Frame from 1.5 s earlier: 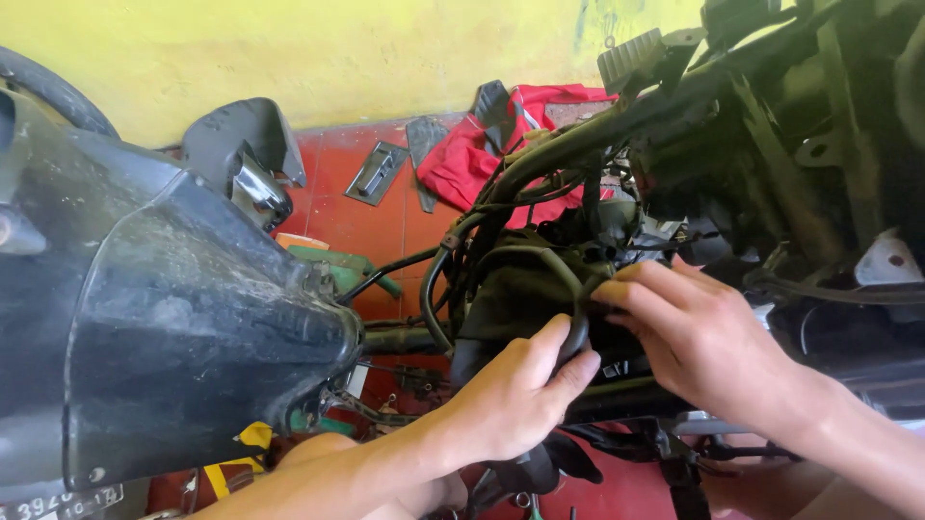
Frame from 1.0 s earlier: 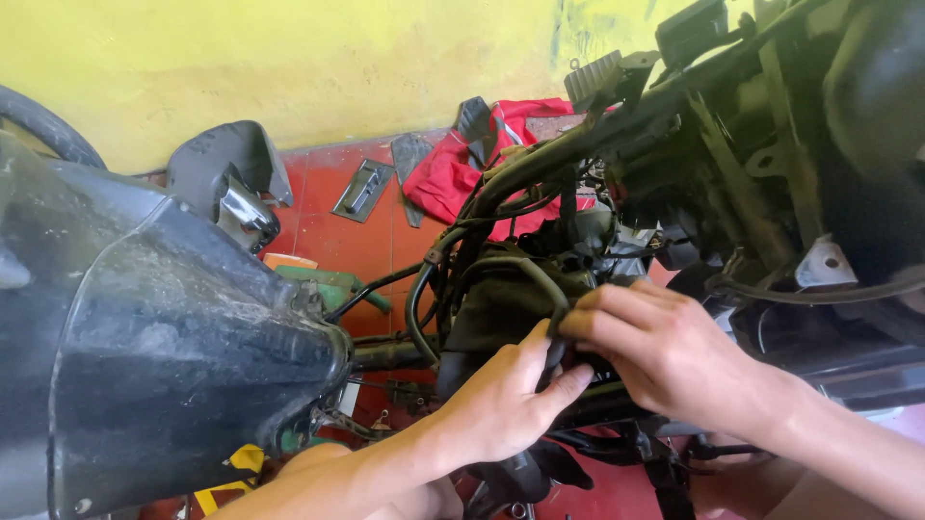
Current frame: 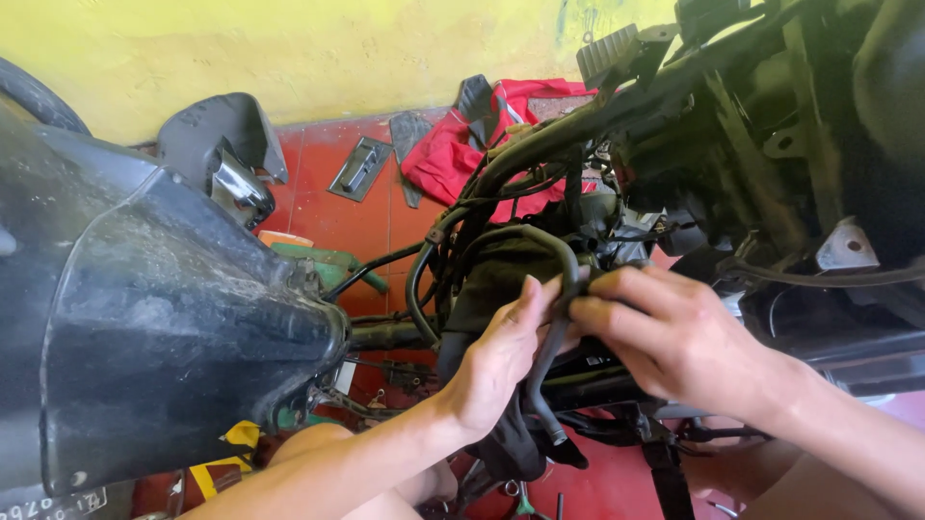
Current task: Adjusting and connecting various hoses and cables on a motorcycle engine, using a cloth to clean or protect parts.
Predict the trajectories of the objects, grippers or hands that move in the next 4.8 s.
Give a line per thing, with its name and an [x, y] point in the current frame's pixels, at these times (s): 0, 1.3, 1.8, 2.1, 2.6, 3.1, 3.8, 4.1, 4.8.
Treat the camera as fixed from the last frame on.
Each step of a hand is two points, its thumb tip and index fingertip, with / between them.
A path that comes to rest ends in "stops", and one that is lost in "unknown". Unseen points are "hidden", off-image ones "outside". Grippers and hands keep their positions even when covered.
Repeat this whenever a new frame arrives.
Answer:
gray rubber hose: [568, 289] [548, 282] [542, 279] [546, 278] [544, 278] [549, 276] [549, 283] [551, 288] [569, 301]
black cloth: [486, 296] [498, 412] [495, 422] [505, 422] [508, 419] [504, 426] [481, 301] [483, 296] [499, 318]
left hand: [527, 285]/[601, 280] [557, 302]/[572, 275] [555, 297]/[564, 275] [551, 291]/[574, 270] [547, 291]/[574, 273] [557, 290]/[579, 274] [556, 299]/[581, 280] [530, 264]/[584, 298] [593, 358]/[574, 370]
right hand: [606, 332]/[575, 308] [606, 343]/[587, 326] [592, 354]/[569, 338] [597, 355]/[575, 336] [602, 366]/[571, 352] [597, 365]/[567, 349] [600, 344]/[580, 327] [605, 358]/[574, 338] [625, 324]/[585, 303]

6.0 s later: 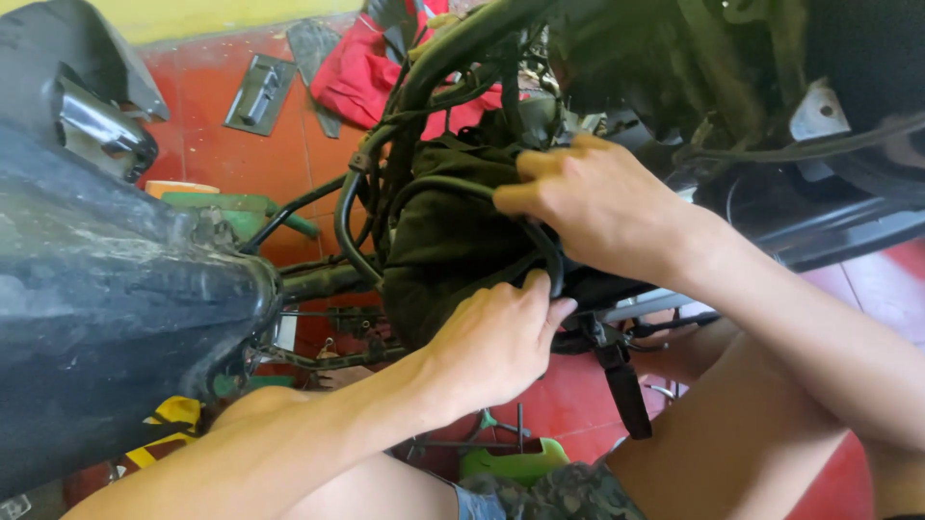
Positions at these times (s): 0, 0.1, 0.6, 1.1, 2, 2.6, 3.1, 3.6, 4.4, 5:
gray rubber hose: [538, 234] [544, 248] [524, 229] [533, 242] [507, 213] [519, 212] [559, 218] [540, 209] [532, 198] [532, 198]
black cloth: [455, 246] [449, 248] [443, 249] [445, 245] [436, 248] [438, 233] [450, 252] [437, 245] [427, 232] [414, 187]
left hand: [560, 305]/[530, 310] [560, 305]/[529, 307] [559, 302]/[527, 310] [559, 302]/[525, 308] [545, 281]/[529, 288] [530, 290]/[521, 281] [445, 180]/[440, 163] [406, 179]/[419, 165] [386, 157]/[389, 147] [325, 83]/[344, 74]
right hand: [554, 216]/[524, 209] [570, 230]/[541, 228] [543, 217]/[509, 200] [559, 229]/[525, 215] [463, 173]/[454, 176] [502, 167]/[483, 179] [485, 150]/[476, 168] [486, 155]/[464, 150] [441, 83]/[420, 54] [442, 27]/outside

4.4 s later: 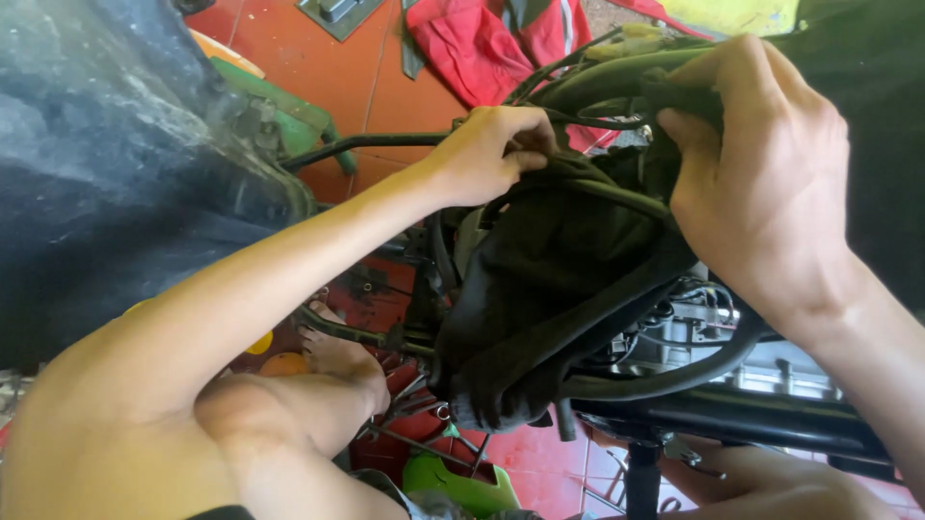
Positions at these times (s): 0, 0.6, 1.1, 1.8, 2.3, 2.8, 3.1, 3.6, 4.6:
gray rubber hose: [744, 321] [744, 321] [744, 321] [744, 321] [744, 321] [643, 311] [665, 351] [599, 278] [645, 313]
black cloth: [556, 274] [580, 226] [610, 262] [575, 236] [572, 257] [607, 256] [637, 243] [648, 236] [686, 261]
left hand: [534, 160]/[547, 152] [521, 50]/[545, 49] [598, 214]/[636, 190] [496, 197]/[530, 182] [508, 215]/[552, 174] [548, 199]/[613, 165] [612, 241]/[632, 241] [569, 189]/[599, 143] [630, 244]/[648, 196]
right hand: [689, 125]/[698, 84] [771, 69]/[804, 1] [735, 113]/[782, 83] [734, 118]/[751, 80] [729, 144]/[753, 107] [790, 153]/[795, 134] [773, 153]/[798, 120] [764, 157]/[822, 105] [817, 148]/[821, 127]

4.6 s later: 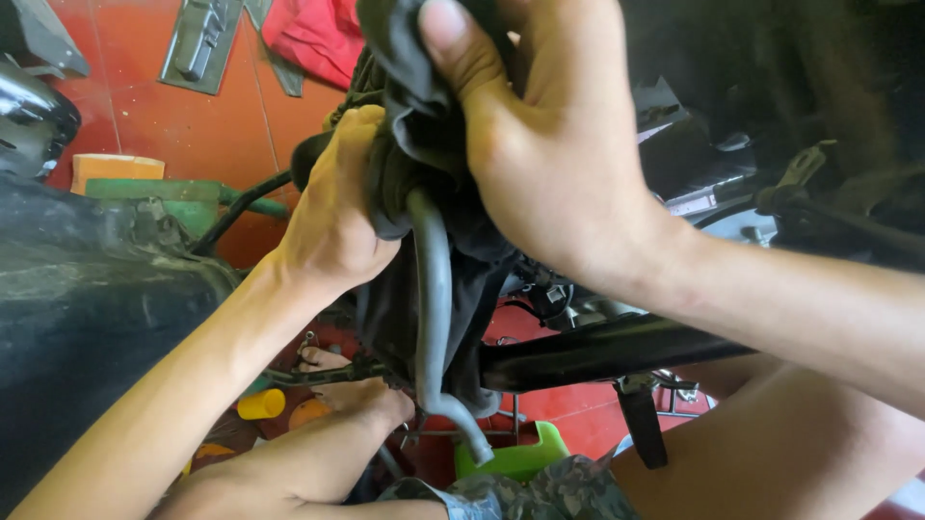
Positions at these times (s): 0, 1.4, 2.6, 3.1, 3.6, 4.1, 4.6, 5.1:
gray rubber hose: [432, 260] [407, 272] [291, 233] [352, 248] [648, 167] stops
black cloth: [451, 188] [366, 180] [393, 188] [545, 292] hidden outside outside outside
left hand: [432, 184]/[408, 131] [369, 183]/[376, 126] [218, 66]/[263, 90] [250, 272]/[287, 37] [539, 370]/[563, 165] outside outside outside
right hand: [439, 22]/outside [363, 124]/[329, 74] unknown

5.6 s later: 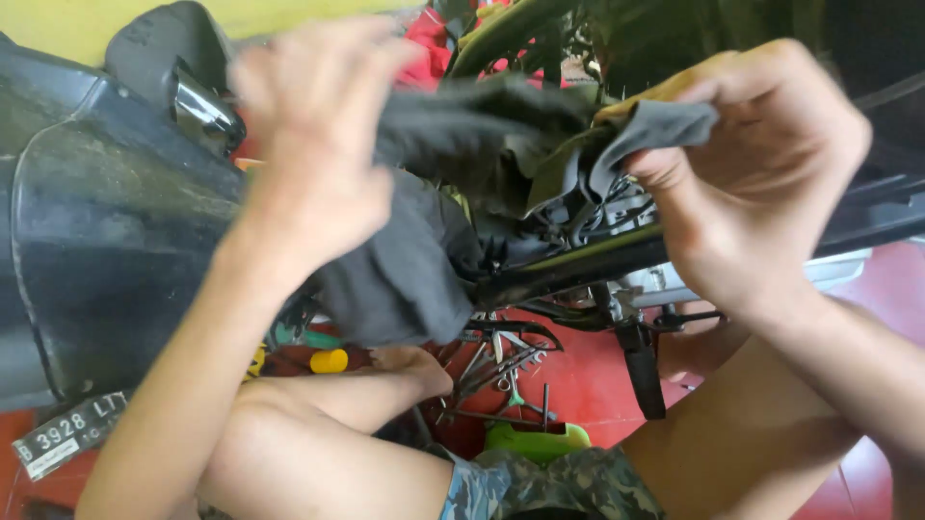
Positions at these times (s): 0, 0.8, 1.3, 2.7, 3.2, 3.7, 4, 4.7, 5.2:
black cloth: [441, 181] [450, 222] [453, 194] [455, 188] [460, 204] [458, 200] [456, 189] [454, 200] [444, 208]
left hand: [367, 157]/[416, 61] [492, 141]/[505, 121] [516, 121]/[528, 96] [540, 103]/[536, 108] [550, 114]/[551, 121] [551, 106]/[547, 115] [547, 111]/[541, 113] [553, 121]/[548, 124] [556, 124]/[549, 124]
right hand: [633, 157]/[689, 112] [556, 206]/[567, 110] [574, 303]/[603, 199] [612, 283]/[594, 250] [610, 285]/[595, 252] [602, 302]/[597, 257] [623, 291]/[593, 260] [629, 258]/[633, 210] [640, 239]/[627, 189]

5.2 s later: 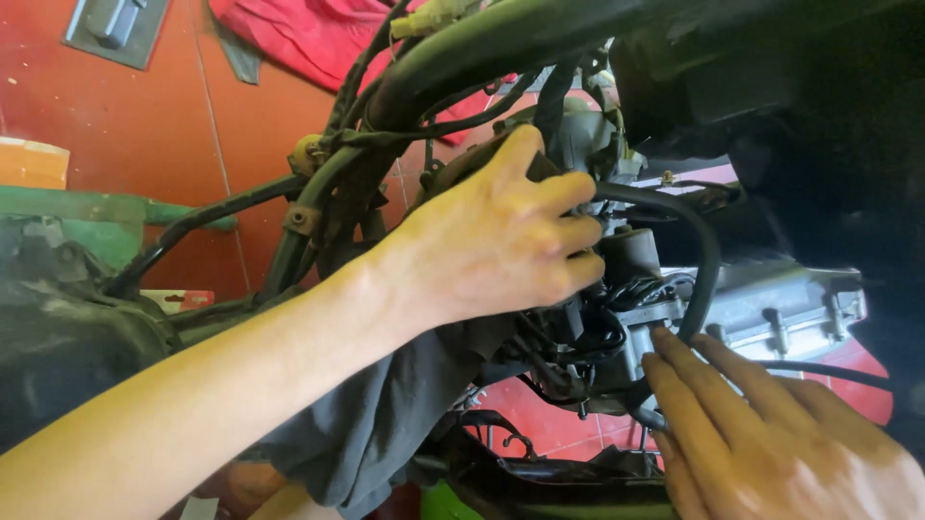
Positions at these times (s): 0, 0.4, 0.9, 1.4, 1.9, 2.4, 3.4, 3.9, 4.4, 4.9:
black cloth: [383, 397] [407, 390] [441, 380] [437, 378] [434, 381] [439, 388] [437, 395] [433, 398] [433, 394] [450, 369]
left hand: [577, 249]/[565, 250] [586, 235]/[574, 241] [615, 240]/[609, 243] [621, 223]/[613, 230] [613, 220]/[608, 231] [628, 246]/[623, 254] [611, 229]/[604, 237] [610, 234]/[603, 245] [617, 232]/[608, 236] [570, 205]/[598, 193]
right hand: [685, 436]/[670, 355] [677, 442]/[671, 369] [665, 432]/[664, 380] [655, 458]/[644, 386] [659, 452]/[636, 388] [666, 452]/[633, 398] [664, 453]/[633, 392] [664, 442]/[638, 387] [662, 451]/[633, 390] [673, 449]/[630, 395]

